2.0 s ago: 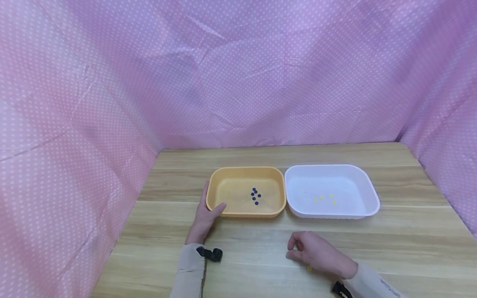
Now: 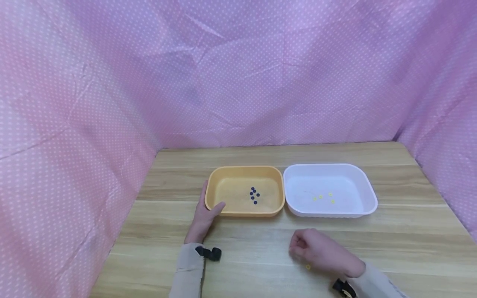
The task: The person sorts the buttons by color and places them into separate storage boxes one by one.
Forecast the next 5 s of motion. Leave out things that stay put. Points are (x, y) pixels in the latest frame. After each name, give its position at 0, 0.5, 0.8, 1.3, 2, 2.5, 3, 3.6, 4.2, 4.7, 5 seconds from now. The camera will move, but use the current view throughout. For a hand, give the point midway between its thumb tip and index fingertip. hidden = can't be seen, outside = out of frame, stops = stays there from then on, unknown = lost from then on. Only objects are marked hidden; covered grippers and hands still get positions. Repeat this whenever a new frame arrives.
small yellow button: hidden (299, 236) (303, 225) (313, 210) (319, 197) (321, 191) (323, 188) (324, 188) (324, 193) (325, 201) (326, 201)
right hand: (291, 254) (298, 241) (305, 229) (314, 212) (323, 202) (328, 197) (334, 195) (328, 193) (326, 194) (328, 203) (329, 203)

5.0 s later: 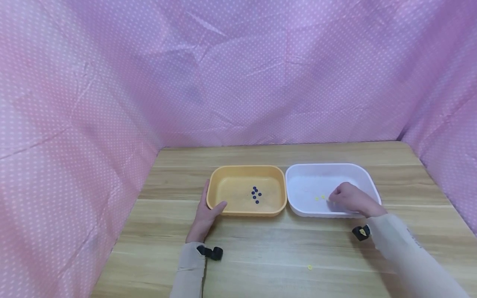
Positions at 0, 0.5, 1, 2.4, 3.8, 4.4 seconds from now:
right hand: (332, 204) (337, 205) (339, 203) (307, 267) (304, 263) (306, 256)

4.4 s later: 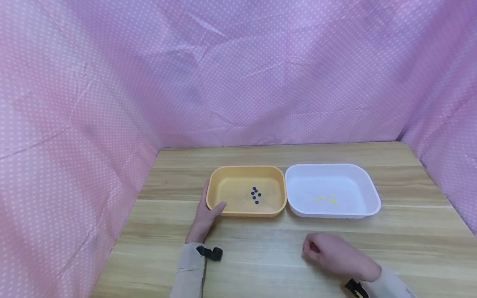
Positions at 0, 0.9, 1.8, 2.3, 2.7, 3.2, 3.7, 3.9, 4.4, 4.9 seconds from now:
small yellow button: hidden (306, 243) (311, 234) (313, 230) (316, 224) (322, 216) (327, 210) (329, 207) (332, 200) (333, 194)
right hand: (305, 257) (308, 245) (314, 237) (316, 232) (318, 227) (324, 218) (329, 213) (331, 210) (334, 205) (335, 197)

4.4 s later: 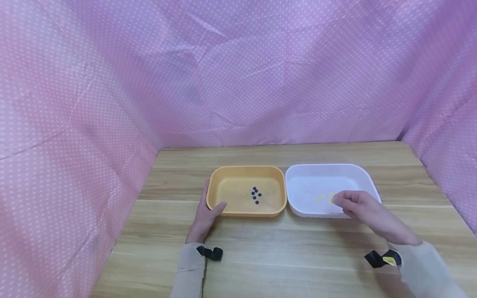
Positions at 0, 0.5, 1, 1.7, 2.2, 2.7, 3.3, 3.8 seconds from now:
right hand: (334, 204) (335, 197) (334, 194) (329, 198) (331, 199) (333, 199) (332, 194) (340, 187)

